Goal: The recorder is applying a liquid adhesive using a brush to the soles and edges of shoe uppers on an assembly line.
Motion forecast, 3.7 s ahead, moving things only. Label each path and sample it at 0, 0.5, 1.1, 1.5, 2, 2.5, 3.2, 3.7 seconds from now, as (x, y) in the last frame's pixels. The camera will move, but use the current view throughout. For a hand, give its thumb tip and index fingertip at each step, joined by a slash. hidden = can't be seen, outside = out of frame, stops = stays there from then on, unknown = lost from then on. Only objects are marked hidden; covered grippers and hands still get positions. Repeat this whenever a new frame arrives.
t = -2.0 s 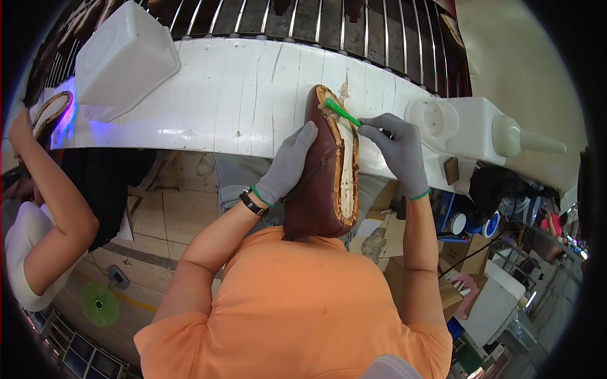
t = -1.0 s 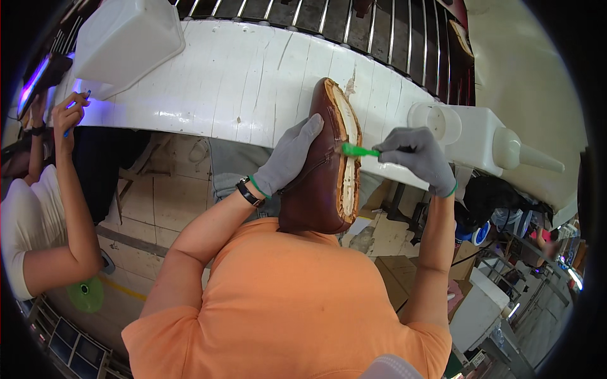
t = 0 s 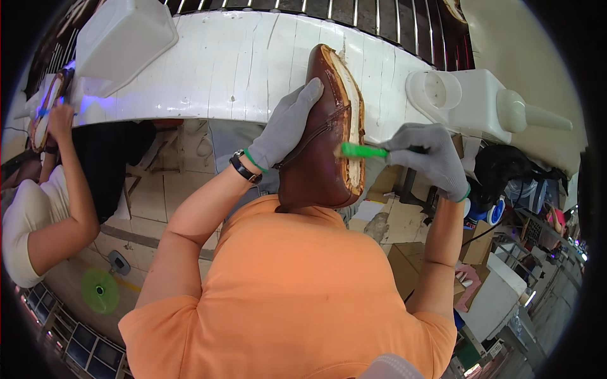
brown leather ankle boot: (324, 140) (330, 150) (324, 179) (329, 174) (327, 125) (315, 96) (292, 67) outside
green glue brush: (366, 152) (383, 172) (381, 148) (386, 153) (386, 135) (362, 99) (432, 116) (428, 126)
left hand: (316, 81)/(329, 96) (341, 79)/(354, 101) (398, 205)/(394, 167) (392, 191)/(395, 167) (344, 56)/(355, 79) (300, 29)/(308, 43) (269, 124)/(263, 54) outside
right hand: (390, 160)/(388, 147) (404, 174)/(399, 160) (398, 147)/(394, 130) (404, 153)/(399, 135) (408, 149)/(407, 132) (384, 116)/(383, 111) (426, 132)/(428, 130) unknown

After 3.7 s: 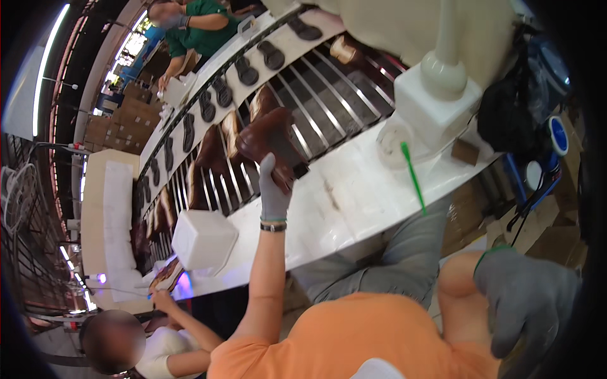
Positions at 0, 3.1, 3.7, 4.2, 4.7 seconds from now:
brown leather ankle boot: (271, 142) (293, 102) stops
brown rubber cleaning block: (465, 152) (465, 152) (443, 151) (452, 154) (462, 121)
left hand: (267, 161)/(275, 154) (166, 368)/(173, 371) (284, 204)/(290, 198) (287, 204)/(293, 198) (289, 204)/(295, 198)

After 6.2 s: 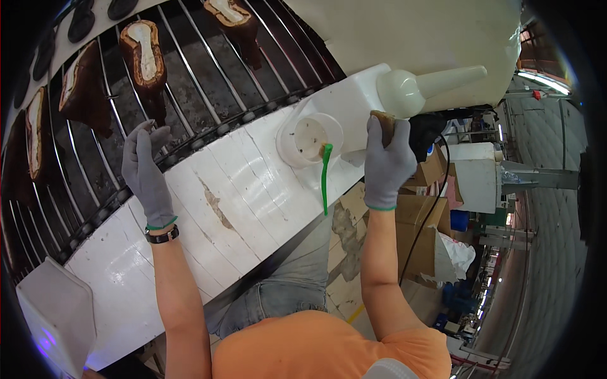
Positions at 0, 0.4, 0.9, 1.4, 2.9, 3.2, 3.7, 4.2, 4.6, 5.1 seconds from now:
brown rubber cleaning block: (383, 124) (378, 140) (361, 89) (373, 107) (357, 97) (354, 115) (347, 83) (346, 85) (360, 81) (352, 82)
right hand: (368, 137)/(380, 138) (370, 137)/(383, 146) (356, 98)/(375, 99) (370, 110)/(384, 113) (351, 98)/(366, 100) (349, 113)/(363, 115) (353, 90)/(356, 87) (341, 84)/(344, 76) (353, 86)/(356, 80) (345, 86)/(345, 79)

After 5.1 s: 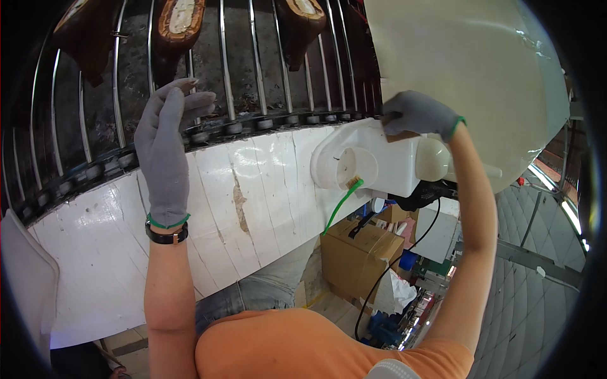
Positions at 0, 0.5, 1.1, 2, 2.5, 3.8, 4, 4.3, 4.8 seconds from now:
brown rubber cleaning block: (396, 131) (396, 133) (364, 129) (374, 126) (378, 126) (366, 83) (446, 144) (430, 216) (410, 219)
left hand: (171, 93)/(192, 82) (169, 94)/(189, 82) (167, 91)/(190, 81) (162, 90)/(186, 78) (159, 91)/(182, 80) (167, 89)/(183, 78) (263, 110)/(258, 88) (371, 135)/(379, 112) (359, 121)/(365, 105)
right hand: (391, 132)/(390, 124) (389, 133)/(390, 125) (365, 129)/(364, 121) (369, 128)/(367, 121) (373, 130)/(370, 121) (365, 92)/(374, 85) (440, 136)/(451, 136) (429, 210)/(435, 210) (408, 214)/(414, 211)

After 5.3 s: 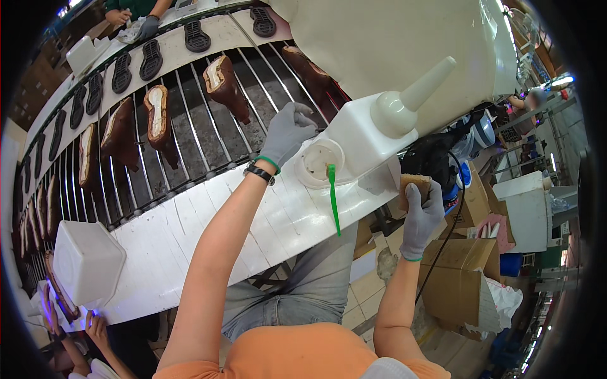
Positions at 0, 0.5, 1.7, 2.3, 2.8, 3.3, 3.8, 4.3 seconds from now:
brown rubber cleaning block: (414, 190) (407, 193) (364, 205) (360, 197) (360, 198) (360, 197) (394, 186) (293, 66)
left hand: (312, 128)/(306, 113) (284, 135)/(277, 124) (329, 131)/(328, 130) (328, 131)/(328, 129) (325, 127)/(325, 128) (332, 135)/(330, 137) (322, 140)/(321, 133) (323, 145)/(323, 146)
right hand: (409, 185)/(415, 180) (405, 188)/(411, 183) (362, 198)/(365, 199) (358, 191)/(365, 190) (357, 192)/(365, 191) (355, 193)/(364, 190) (378, 181)/(391, 175) (291, 76)/(299, 66)

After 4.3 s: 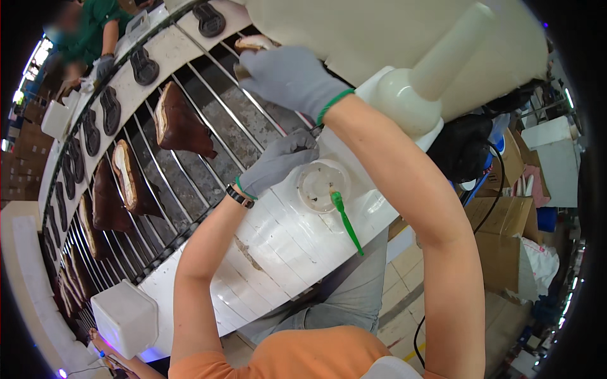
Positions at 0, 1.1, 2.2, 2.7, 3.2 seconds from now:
brown rubber cleaning block: (241, 71) (265, 63) (296, 35) (308, 23) (309, 23)
left hand: (314, 156)/(315, 157) (327, 145)/(322, 131) (306, 85)/(310, 81) (310, 41)/(308, 43) (359, 103)/(351, 105)
right hand: (243, 86)/(251, 67) (254, 75)/(275, 59) (281, 28)/(298, 24) (291, 11)/(310, 6) (291, 12)/(312, 5)

